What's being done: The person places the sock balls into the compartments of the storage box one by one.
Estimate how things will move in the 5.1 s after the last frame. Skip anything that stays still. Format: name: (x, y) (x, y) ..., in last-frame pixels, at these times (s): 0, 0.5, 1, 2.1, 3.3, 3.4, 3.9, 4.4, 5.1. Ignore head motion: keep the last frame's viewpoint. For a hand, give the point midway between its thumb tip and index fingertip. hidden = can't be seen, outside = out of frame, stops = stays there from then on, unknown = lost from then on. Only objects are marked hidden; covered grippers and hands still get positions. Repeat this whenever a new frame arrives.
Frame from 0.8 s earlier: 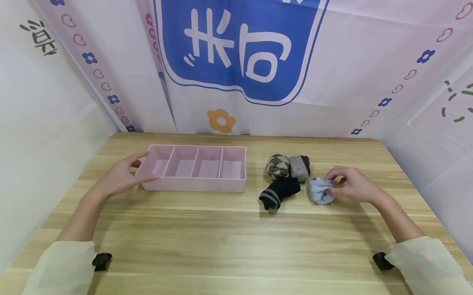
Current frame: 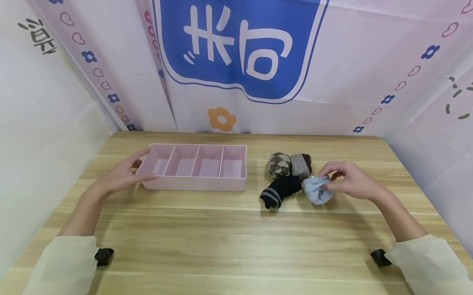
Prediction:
light blue sock ball: (317, 190) (312, 190) (303, 184) (270, 165) (243, 163) (241, 163) (230, 163) (221, 166) (206, 164)
right hand: (314, 183) (309, 184) (301, 178) (268, 159) (241, 157) (238, 157) (227, 157) (218, 160) (204, 158)

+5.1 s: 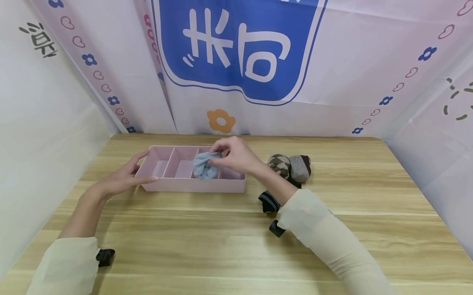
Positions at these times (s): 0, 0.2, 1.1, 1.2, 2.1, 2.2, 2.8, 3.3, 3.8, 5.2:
light blue sock ball: (205, 166) (201, 166) (173, 163) (170, 163) (156, 162) (155, 162) (153, 164) (152, 164) (152, 165) (158, 168)
right hand: (203, 160) (197, 160) (170, 156) (168, 156) (154, 155) (153, 155) (150, 156) (148, 157) (149, 159) (155, 168)

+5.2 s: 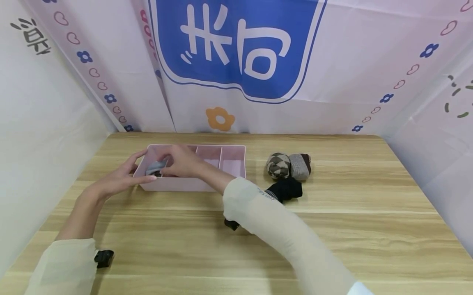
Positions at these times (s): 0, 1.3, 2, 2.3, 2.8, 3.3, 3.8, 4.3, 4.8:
right hand: (153, 167) (215, 169) (254, 157) (268, 155) (284, 156) (294, 163) (293, 164) (292, 165) (295, 162)

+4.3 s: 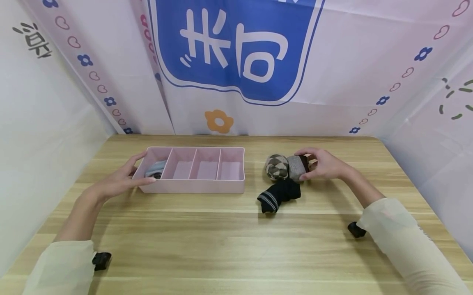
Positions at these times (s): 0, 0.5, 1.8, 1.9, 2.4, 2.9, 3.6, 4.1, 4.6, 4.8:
gray and brown sock ball: (299, 167) (300, 165) (293, 156) (289, 156) (272, 157) (255, 154) (240, 153) (228, 155) (219, 155) (215, 155)
right hand: (290, 166) (294, 163) (288, 155) (285, 155) (266, 156) (248, 152) (233, 153) (221, 154) (212, 154) (208, 154)

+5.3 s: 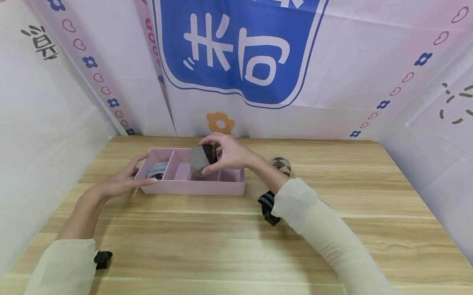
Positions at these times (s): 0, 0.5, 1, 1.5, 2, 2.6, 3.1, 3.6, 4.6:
gray and brown sock ball: (202, 159) (192, 160) (182, 160) (178, 160) (177, 163) (177, 167) (178, 168) (179, 168) (183, 168)
right hand: (195, 158) (184, 159) (175, 158) (172, 158) (171, 162) (172, 170) (172, 171) (171, 169) (208, 152)

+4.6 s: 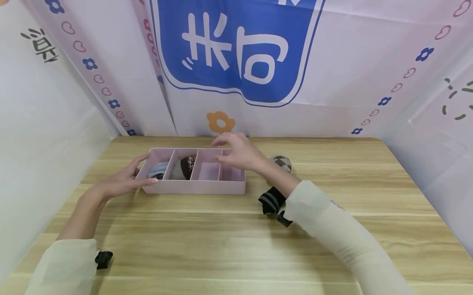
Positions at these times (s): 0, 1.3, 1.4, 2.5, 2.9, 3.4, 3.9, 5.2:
right hand: (207, 152) (262, 154) (266, 155) (271, 167) (271, 167) (271, 167) (271, 167) (266, 162)

